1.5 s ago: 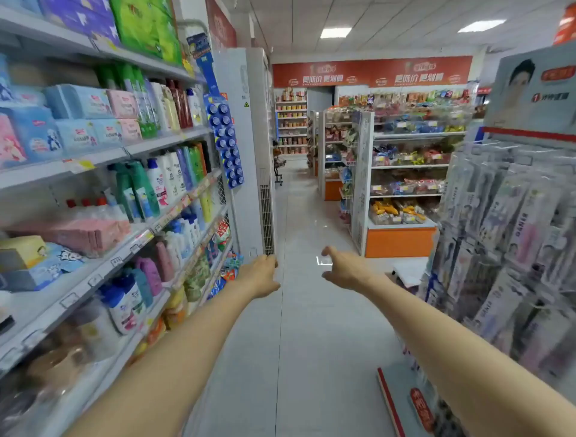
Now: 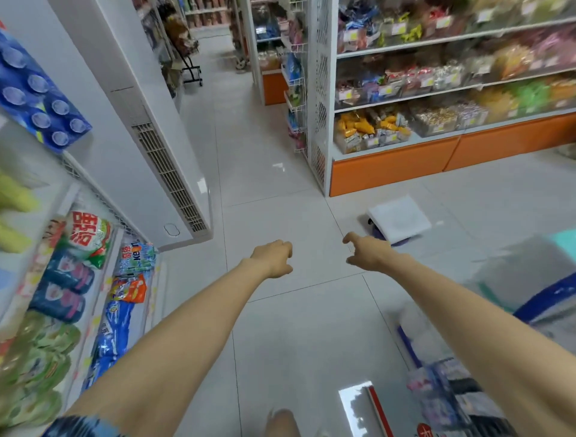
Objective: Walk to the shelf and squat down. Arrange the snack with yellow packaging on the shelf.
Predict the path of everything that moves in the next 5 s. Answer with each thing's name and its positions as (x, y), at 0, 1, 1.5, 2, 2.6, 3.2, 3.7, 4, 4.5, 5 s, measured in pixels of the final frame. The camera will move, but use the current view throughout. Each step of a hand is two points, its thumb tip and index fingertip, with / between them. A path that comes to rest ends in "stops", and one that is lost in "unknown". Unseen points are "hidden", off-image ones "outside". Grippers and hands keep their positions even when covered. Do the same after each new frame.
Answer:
yellow rice cracker bag: hidden hidden (365, 127) (365, 127) (365, 127) (365, 127) (371, 127) (374, 126) (380, 123) (380, 123)
left hand: (291, 264)/(289, 251) (365, 137)/(364, 138) (376, 111)/(373, 114) (373, 101)/(371, 104) (380, 105)/(377, 106) (367, 122)/(365, 124) (370, 123)/(366, 124) (372, 123)/(368, 125) (367, 136)/(363, 134) (366, 125)/(366, 127)
right hand: (349, 257)/(346, 239) (396, 141)/(398, 136) (403, 104)/(401, 102) (392, 93)/(389, 94) (392, 102)/(389, 105) (381, 119)/(378, 119) (376, 129)/(373, 129) (377, 130)/(374, 130) (376, 133)/(375, 130) (380, 123)/(382, 124)

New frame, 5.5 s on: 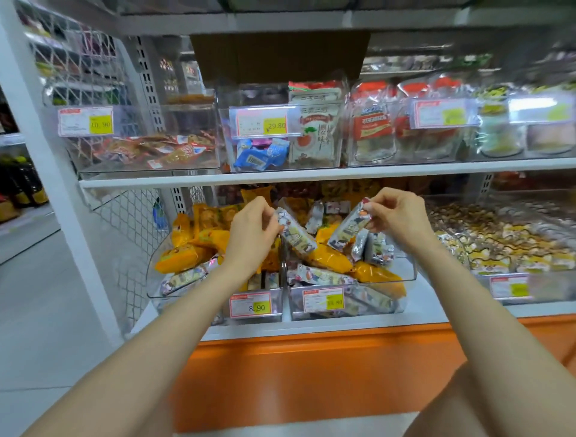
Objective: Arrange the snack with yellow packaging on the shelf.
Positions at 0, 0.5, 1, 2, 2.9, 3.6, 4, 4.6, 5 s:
white snack bar packet: (296, 232) (326, 219) (316, 226) hidden hidden hidden hidden hidden hidden
white snack bar packet: (350, 225) (387, 213) (378, 220) hidden hidden hidden hidden hidden hidden
yellow rice cracker bag: (328, 258) (328, 258) (328, 258) (328, 258) (324, 253) (267, 209) (229, 208) (215, 217) hidden
yellow rice cracker bag: (329, 234) (329, 234) (329, 234) hidden (333, 235) (340, 234) (346, 233) (314, 213) (267, 217)
left hand: (276, 214)/(270, 220) (310, 220)/(309, 224) (296, 212)/(294, 218) (282, 234)/(279, 216) (314, 254)/(316, 231) (265, 218)/(249, 213) (232, 203)/(212, 212) (234, 221)/(213, 210) (226, 267)/(228, 225)
right hand: (366, 205)/(369, 212) (403, 207)/(403, 202) (387, 232)/(383, 224) (296, 222)/(294, 210) (339, 244)/(337, 220) (353, 241)/(354, 232) (363, 239)/(365, 231) (333, 221)/(334, 213) (278, 223)/(280, 215)

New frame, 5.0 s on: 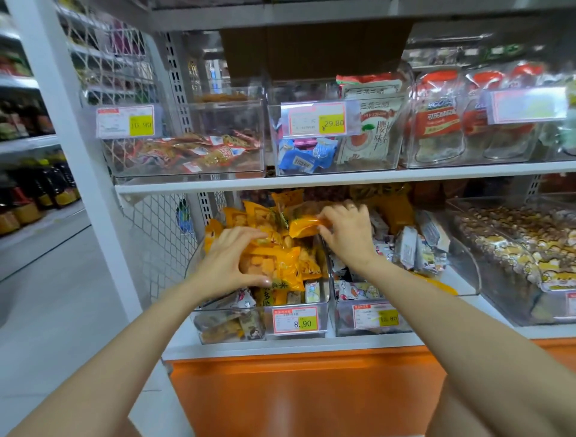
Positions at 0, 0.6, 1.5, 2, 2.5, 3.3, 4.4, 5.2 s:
yellow rice cracker bag: (273, 266) (279, 248) (299, 249) (292, 207) (287, 206) stops
white snack bar packet: (219, 291) (219, 291) (219, 291) (219, 291) (219, 291) hidden (246, 269) (337, 229)
white snack bar packet: hidden (247, 321) (247, 321) (247, 321) (247, 321) (247, 321) (247, 321) (292, 257)
left hand: (274, 280)/(269, 231) (284, 263)/(266, 225) (262, 259)/(257, 218) (247, 267)/(236, 244) (229, 276)/(229, 246) (242, 306)/(242, 282) (244, 268)/(231, 247) (279, 232)/(273, 232)
right hand: (320, 229)/(322, 220) (295, 258)/(289, 216) (325, 259)/(328, 230) (288, 218)/(321, 209) (305, 225)/(305, 214) (247, 286)/(237, 262) (259, 252)/(265, 251) (358, 209)/(367, 210)

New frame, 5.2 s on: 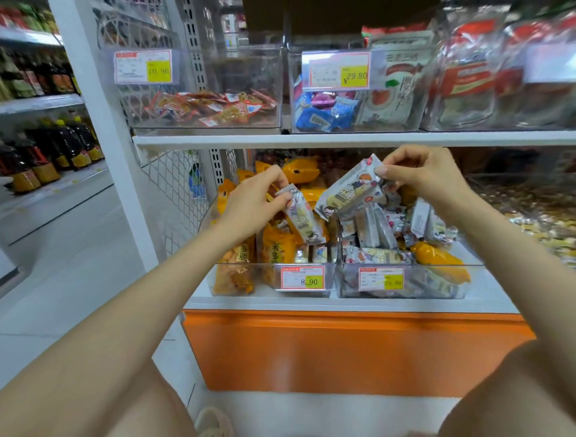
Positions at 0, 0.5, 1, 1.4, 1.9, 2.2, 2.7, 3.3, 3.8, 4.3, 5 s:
white snack bar packet: (349, 188) (414, 203) (392, 208) hidden hidden hidden hidden hidden hidden hidden hidden
white snack bar packet: (302, 214) (370, 210) (372, 215) (387, 199) (384, 208) hidden hidden hidden hidden hidden hidden
yellow rice cracker bag: (279, 250) (279, 250) (279, 250) (279, 250) (279, 250) (283, 250) (260, 264) (259, 263) (256, 267) (258, 265) (257, 262)
left hand: (291, 191)/(285, 191) (352, 194)/(349, 192) (356, 198)/(351, 198) (369, 186)/(365, 185) (299, 210)/(301, 201) (290, 254)/(298, 229) (258, 252)/(276, 234) (263, 260)/(269, 231) (269, 240)/(268, 230) (271, 256)/(272, 227) (269, 245)/(265, 215)
right hand: (372, 170)/(381, 171) (436, 196)/(442, 199) (405, 224)/(405, 223) (402, 214)/(401, 198) (398, 191)/(396, 190) (364, 201)/(359, 199) (330, 209)/(325, 207) (296, 228)/(291, 226) (288, 230)/(281, 226) (293, 226)/(287, 224) (293, 226)/(288, 225)

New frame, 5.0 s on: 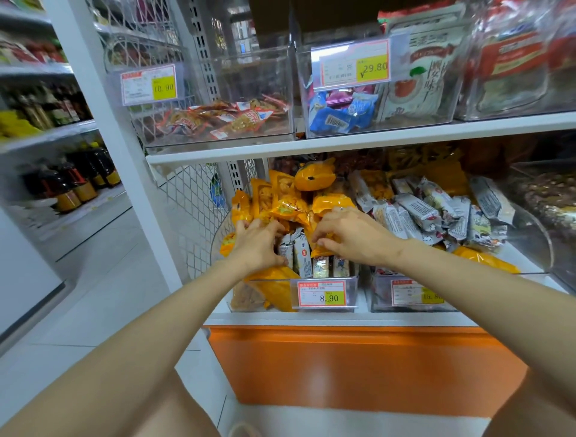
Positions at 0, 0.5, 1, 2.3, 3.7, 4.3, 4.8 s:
white snack bar packet: (302, 254) (304, 252) (338, 205) (394, 201) (488, 201) (477, 220) (485, 225)
white snack bar packet: (286, 251) (288, 239) (302, 253) (322, 211) (455, 187) (461, 207) hidden
left hand: (291, 257)/(285, 224) (295, 234)/(292, 218) (303, 249)/(297, 228) (315, 212)/(310, 190) (450, 191)/(437, 174) (472, 211)/(467, 178) (475, 255)/(461, 249)
right hand: (315, 237)/(310, 235) (306, 246)/(297, 220) (329, 214)/(335, 202) (387, 207)/(397, 187) (485, 193)/(500, 200) (479, 218)/(479, 193) (482, 242)/(478, 202)

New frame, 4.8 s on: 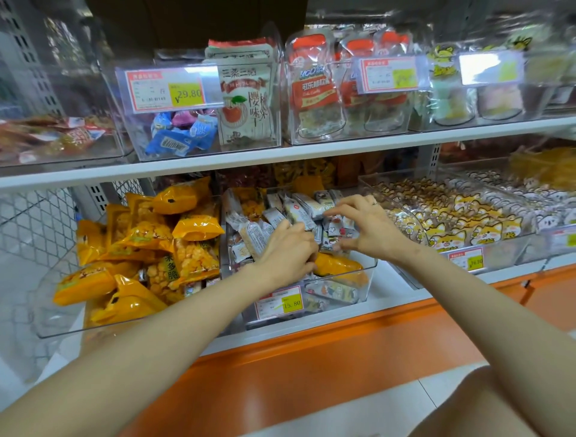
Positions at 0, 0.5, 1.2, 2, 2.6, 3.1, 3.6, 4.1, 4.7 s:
yellow rice cracker bag: (337, 266) (330, 255) (310, 232) (315, 234) (298, 230) (212, 207) (100, 232) (108, 242) (113, 238)
white snack bar packet: (279, 272) (278, 265) (262, 239) (270, 268) (246, 260) (246, 260) hidden hidden hidden
left hand: (324, 260)/(316, 256) (307, 233)/(299, 235) (275, 197)/(272, 202) (278, 243)/(272, 238) (273, 228)/(261, 201) (185, 210)/(177, 193) (76, 221)/(53, 219) (69, 218)/(38, 227) (104, 260)/(81, 220)
right hand: (330, 247)/(326, 213) (332, 238)/(326, 212) (338, 236)/(332, 226) (321, 235)/(318, 219) (306, 229)/(298, 210) (271, 207)/(268, 203) (195, 242)/(192, 233) (145, 272)/(131, 238) (128, 249)/(131, 230)

